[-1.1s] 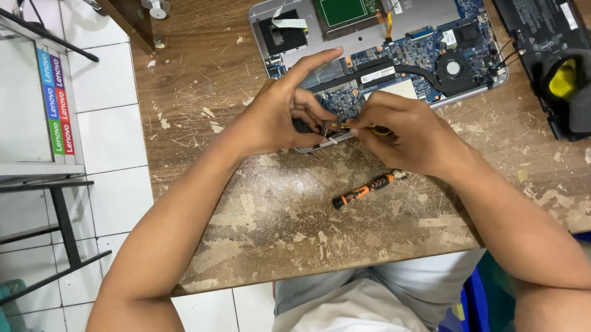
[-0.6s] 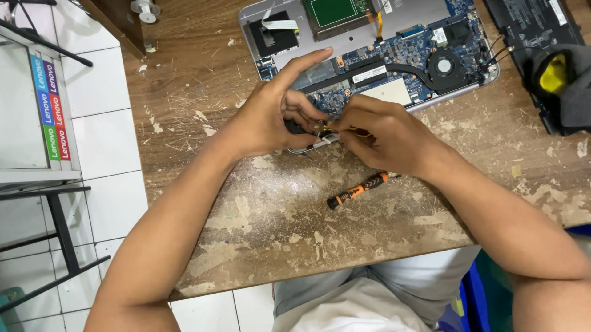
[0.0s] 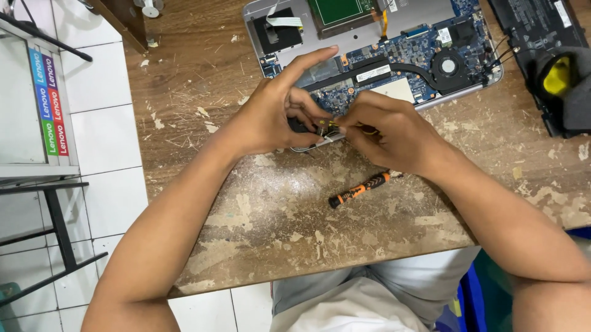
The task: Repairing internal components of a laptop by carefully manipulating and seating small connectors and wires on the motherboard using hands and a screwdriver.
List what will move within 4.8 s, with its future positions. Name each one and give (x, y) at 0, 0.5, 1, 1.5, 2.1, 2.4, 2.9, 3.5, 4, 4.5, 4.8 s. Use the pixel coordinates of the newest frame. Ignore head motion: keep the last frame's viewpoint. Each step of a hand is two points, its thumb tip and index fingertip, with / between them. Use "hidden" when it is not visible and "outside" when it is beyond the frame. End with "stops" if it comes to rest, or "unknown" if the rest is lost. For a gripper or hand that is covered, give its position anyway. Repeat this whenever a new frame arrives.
thin gold tweezers: (354, 127) (354, 134) (354, 127) (354, 132) (354, 127) (356, 134) (357, 129) (358, 133) (357, 131) (357, 137) (355, 139)
right hand: (343, 132)/(337, 126) (349, 141)/(342, 139) (344, 132)/(339, 130) (342, 139)/(341, 136) (341, 132)/(337, 127) (346, 141)/(342, 139) (348, 137)/(346, 131) (347, 140)/(350, 137) (345, 134)/(343, 133) (346, 144)/(348, 144) (340, 144)/(344, 145)

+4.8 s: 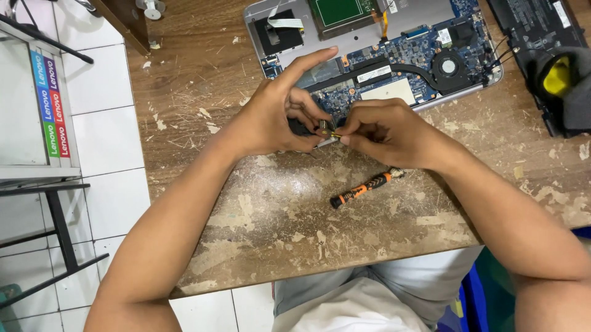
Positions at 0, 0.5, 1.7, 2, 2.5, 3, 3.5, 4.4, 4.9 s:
thin gold tweezers: (356, 138) (362, 132) (356, 131) (356, 131) (364, 131) (359, 129) (355, 129) (357, 126) (364, 129)
left hand: (321, 151)/(331, 53) (321, 148)/(330, 51) (319, 148)/(330, 48) (319, 149)/(331, 49) (317, 147)/(330, 50) (318, 147)/(330, 50) (322, 141)/(328, 42) (316, 139)/(328, 42) (317, 135)/(325, 39)
right hand: (342, 143)/(345, 144) (350, 136)/(357, 139) (345, 136)/(345, 135) (343, 137)/(342, 133) (353, 135)/(355, 136) (345, 132)/(346, 132) (341, 132)/(338, 128) (347, 131)/(348, 131) (355, 136)/(355, 134)

